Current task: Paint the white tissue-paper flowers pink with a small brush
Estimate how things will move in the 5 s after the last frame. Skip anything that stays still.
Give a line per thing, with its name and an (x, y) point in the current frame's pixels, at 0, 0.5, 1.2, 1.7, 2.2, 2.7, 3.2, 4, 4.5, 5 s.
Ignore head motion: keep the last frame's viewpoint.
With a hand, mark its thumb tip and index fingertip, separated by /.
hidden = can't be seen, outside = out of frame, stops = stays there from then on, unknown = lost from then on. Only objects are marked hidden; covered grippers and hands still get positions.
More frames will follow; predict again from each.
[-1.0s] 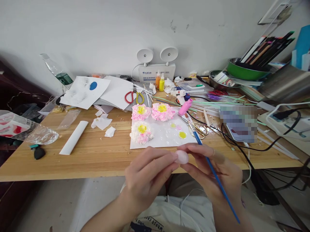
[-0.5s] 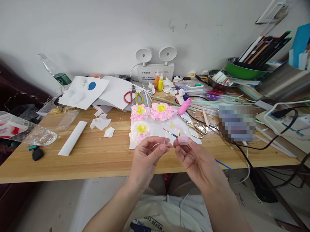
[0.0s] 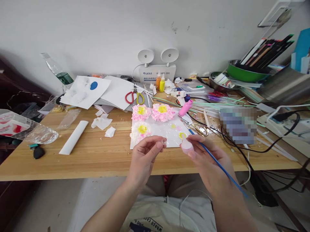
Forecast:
blue paintbrush: (214, 159) (202, 165) (199, 165) (204, 179) (234, 159) (216, 145) (215, 147) (212, 130) (184, 121) (183, 120)
pink paint bottle: (186, 108) (186, 108) (186, 108) (186, 108) (186, 108) (186, 108) (186, 108) (171, 94) (132, 153) (135, 159)
translucent nozzle cap: (186, 146) (176, 151) (174, 152) (175, 165) (150, 104) hidden hidden hidden hidden hidden
small clear tip cover: (164, 142) (171, 149) hidden hidden hidden hidden hidden hidden hidden hidden
left hand: (162, 144)/(161, 140) (170, 152)/(171, 146) (169, 151)/(169, 148) (166, 170)/(176, 166) (160, 104)/(157, 106) (158, 93)/(156, 93) (178, 105)/(178, 101) (183, 99)/(177, 93) (140, 153)/(137, 144) (142, 160)/(139, 150)
right hand: (187, 149)/(189, 138) (178, 156)/(174, 147) (174, 156)/(175, 147) (175, 169)/(173, 158) (221, 141)/(213, 133) (214, 143)/(207, 139) (214, 144)/(205, 138) (209, 126)/(205, 126) (189, 120)/(185, 121) (186, 119)/(182, 120)

